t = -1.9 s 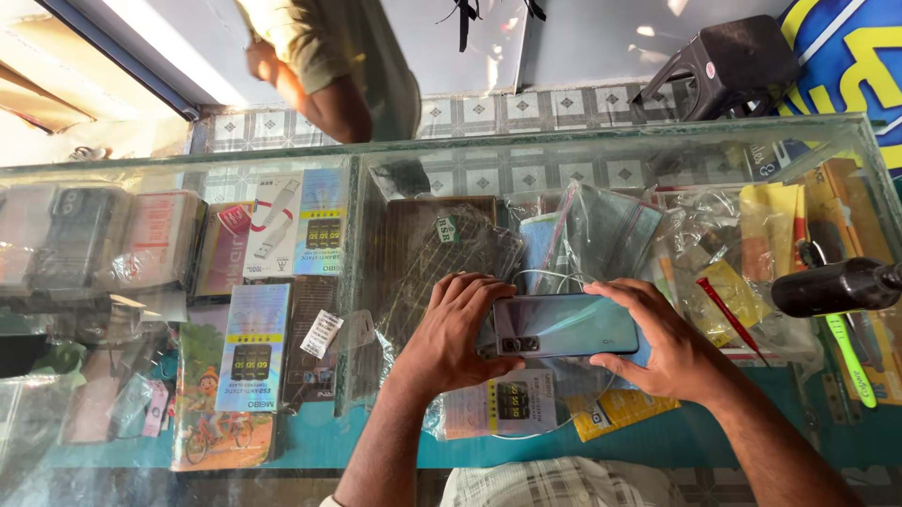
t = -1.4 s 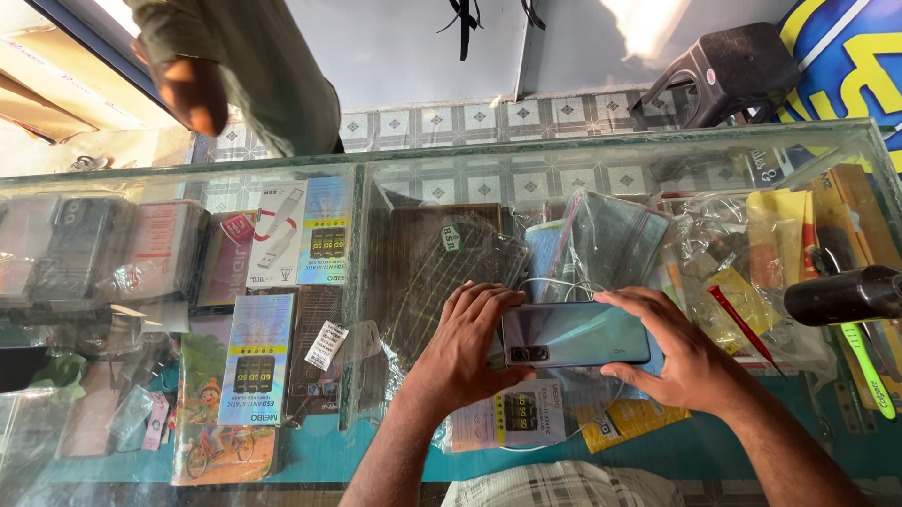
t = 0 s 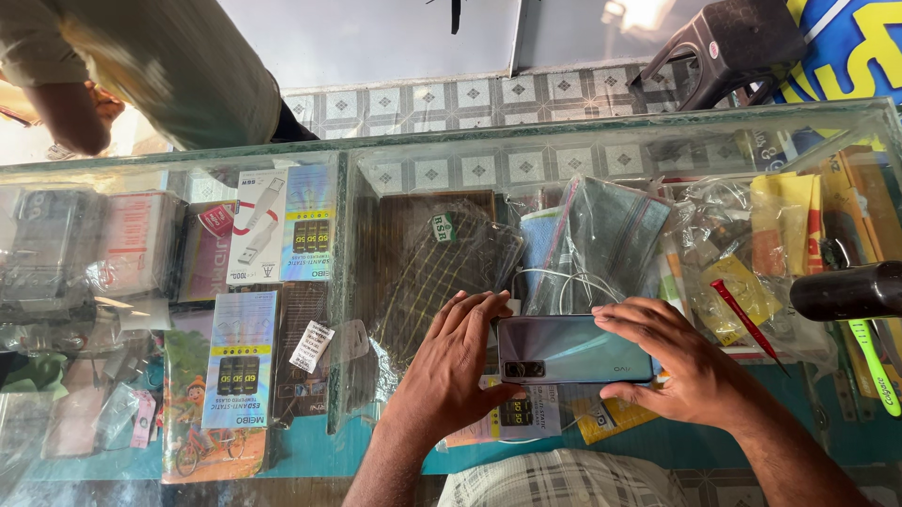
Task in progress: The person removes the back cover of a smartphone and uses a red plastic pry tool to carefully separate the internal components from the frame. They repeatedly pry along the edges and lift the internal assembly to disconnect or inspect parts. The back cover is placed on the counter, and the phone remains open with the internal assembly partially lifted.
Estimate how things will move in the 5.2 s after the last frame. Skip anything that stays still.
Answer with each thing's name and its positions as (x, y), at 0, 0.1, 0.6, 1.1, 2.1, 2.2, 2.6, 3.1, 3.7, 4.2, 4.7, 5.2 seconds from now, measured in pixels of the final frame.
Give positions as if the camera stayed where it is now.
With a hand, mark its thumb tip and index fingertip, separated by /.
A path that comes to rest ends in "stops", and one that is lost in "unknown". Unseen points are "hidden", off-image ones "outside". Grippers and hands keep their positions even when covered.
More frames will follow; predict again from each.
phone back cover: (575, 349) (575, 350) (614, 309) (655, 257) (657, 256) (657, 256) (657, 256) (657, 284) (633, 276) stops
thin red screwdriver tool: (747, 324) (747, 324) (747, 324) (765, 311) (791, 292) (783, 306) (729, 290) (690, 324) (704, 346) (597, 372) (594, 375) (572, 383)
left hand: (523, 399)/(501, 292) (524, 398)/(502, 291) (523, 394)/(498, 288) (527, 398)/(508, 302) (518, 404)/(501, 313) (518, 402)/(501, 313) (519, 401)/(503, 314) (524, 403)/(507, 317) (536, 405)/(514, 318) (530, 410)/(512, 319) (537, 413)/(518, 321) (537, 414)/(517, 320)
right hand: (607, 401)/(600, 321) (606, 400)/(598, 321) (656, 326)/(650, 322) (717, 283)/(721, 257) (765, 320)/(801, 327) (761, 319)/(795, 313) (719, 297)/(727, 280) (679, 342)/(679, 316) (694, 362)/(689, 343) (585, 393)/(619, 365) (589, 396)/(617, 366) (569, 396)/(593, 369)

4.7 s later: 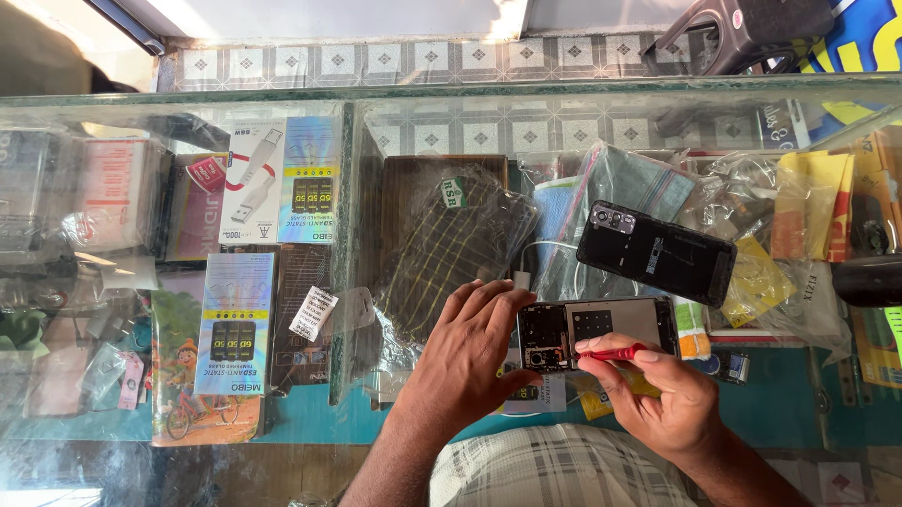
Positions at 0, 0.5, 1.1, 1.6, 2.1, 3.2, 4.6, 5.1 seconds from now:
thin red screwdriver tool: (610, 353) (590, 361) (592, 360) (589, 371) (583, 357) (627, 333) (593, 318) (581, 339)
left hand: (541, 388)/(527, 294) (541, 388)/(525, 293) (541, 385)/(526, 293) (540, 384)/(525, 291) (540, 387)/(525, 293) (562, 370)/(556, 336) (559, 364)/(542, 326) (568, 366)/(539, 317)
right hand: (594, 373)/(629, 345) (575, 372)/(606, 347) (589, 375)/(602, 371) (555, 391)/(589, 366) (576, 374)/(589, 339) (613, 352)/(653, 292) (582, 340)/(619, 297) (580, 353)/(588, 328)

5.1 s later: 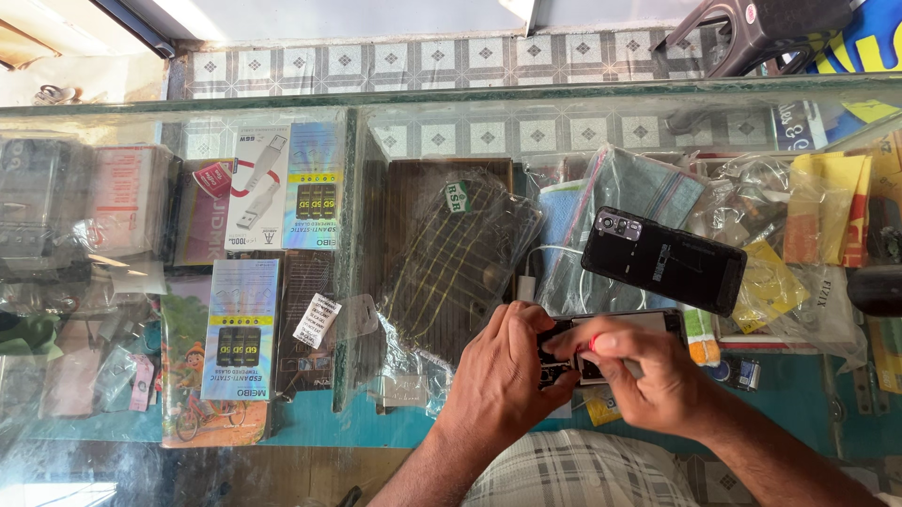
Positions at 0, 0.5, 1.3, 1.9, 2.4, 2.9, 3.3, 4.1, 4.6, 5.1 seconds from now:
thin red screwdriver tool: (586, 345) (589, 350) (584, 341) (608, 324) (621, 310) (615, 312) (610, 308) (625, 324) stops
left hand: (574, 372)/(544, 322) (577, 383)/(546, 325) (571, 375)/(546, 324) (569, 380)/(547, 325) (571, 382)/(553, 349) (566, 385)/(555, 350) (571, 372)/(559, 344) (562, 385)/(559, 339) stops
right hand: (586, 359)/(594, 336) (573, 376)/(602, 345) (567, 358)/(581, 313) (603, 344)/(625, 285) (607, 340)/(651, 276) (600, 340)/(643, 281) (594, 339)/(635, 278) (611, 344)/(662, 297) (609, 338)/(660, 284) (610, 342)/(665, 295)

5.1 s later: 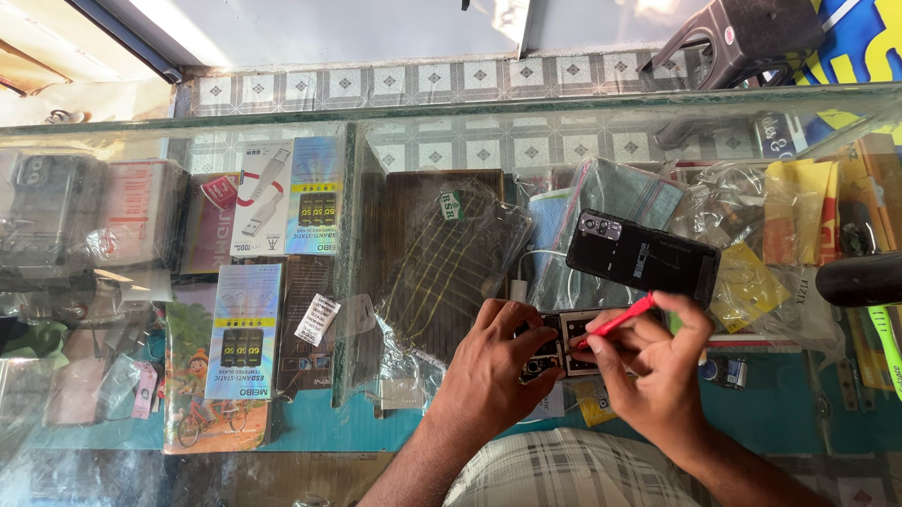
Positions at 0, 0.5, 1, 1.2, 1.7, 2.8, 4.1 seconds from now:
thin red screwdriver tool: (613, 324) (610, 315) (628, 306) (660, 293) (763, 263) (707, 278) (630, 305)
left hand: (555, 375)/(552, 336) (558, 373)/(554, 340) (547, 364)/(541, 344) (540, 352)/(540, 342) (621, 269)/(623, 259) (534, 356)/(545, 358) (545, 404)/(529, 322)
right hand: (601, 343)/(650, 295) (596, 336)/(641, 282) (619, 319)/(672, 272) (651, 304)/(714, 260) (740, 270)/(824, 245) (687, 290)/(768, 249) (618, 324)/(668, 287)

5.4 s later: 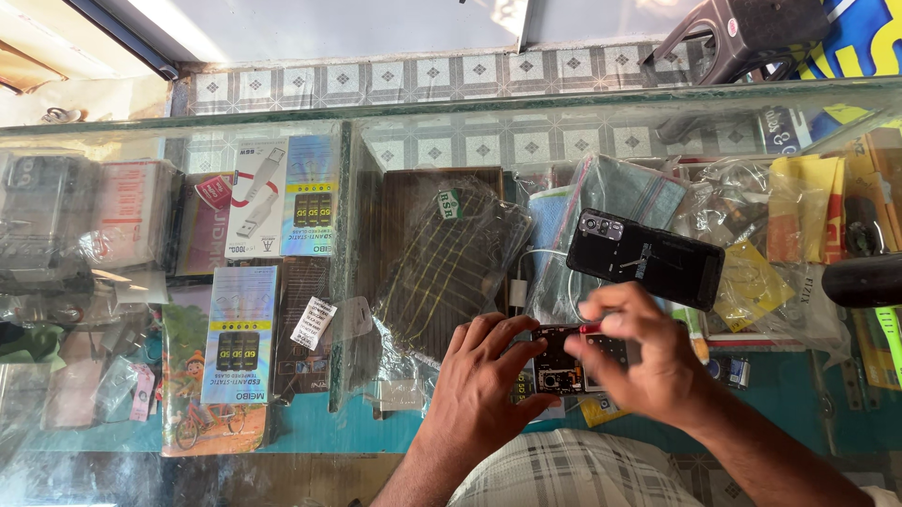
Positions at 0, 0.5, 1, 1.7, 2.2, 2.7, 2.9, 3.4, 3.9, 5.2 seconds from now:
smartphone body: (606, 358) (607, 357) (608, 358) (607, 359) (611, 358) (612, 356) (612, 356) (612, 356) (611, 358) (607, 333)
thin red screwdriver tool: (589, 330) (584, 332) (589, 327) (592, 322) (647, 288) (720, 260) (737, 255) (747, 252) (666, 294) (596, 379)
left hand: (554, 410)/(541, 344) (554, 409)/(541, 345) (553, 408)/(542, 346) (554, 410)/(542, 346) (560, 345)/(559, 330) (572, 339)/(568, 323) (561, 347)/(559, 335) (586, 280)/(587, 277) (587, 365)/(559, 299) (555, 382)/(539, 315)
right hand: (570, 345)/(601, 306) (591, 347)/(598, 323) (562, 344)/(600, 298) (567, 340)/(603, 294) (634, 305)/(680, 243) (687, 276)/(759, 213) (704, 273)/(785, 209) (717, 270)/(800, 215) (647, 309)/(723, 262) (585, 384)/(603, 379)

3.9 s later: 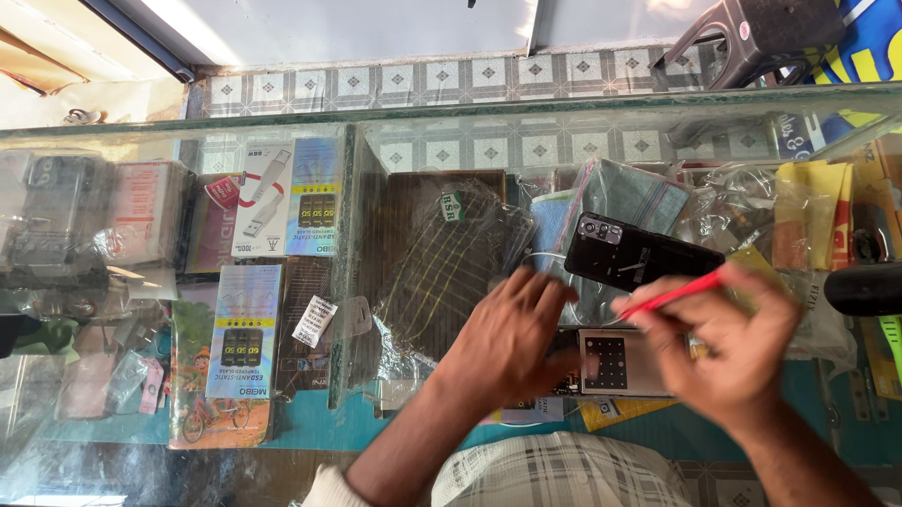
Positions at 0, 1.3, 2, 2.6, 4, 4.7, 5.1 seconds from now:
smartphone body: (612, 362) (608, 337) (605, 331) (596, 315) stops
thin red screwdriver tool: (665, 299) (595, 382) (585, 358) (576, 331) (586, 333) (641, 302) (686, 286)
left hand: (586, 368)/(560, 302) (555, 385)/(539, 317) (550, 373)/(535, 305) (543, 355)/(529, 281) (547, 359)/(533, 292) (561, 342)/(558, 335) (554, 345)/(545, 336)
right hand: (647, 313)/(722, 267) (584, 388)/(601, 382) (574, 376)/(584, 346) (550, 345)/(575, 313) (553, 340)/(571, 291) (624, 318)/(667, 256) (662, 299)/(731, 236)

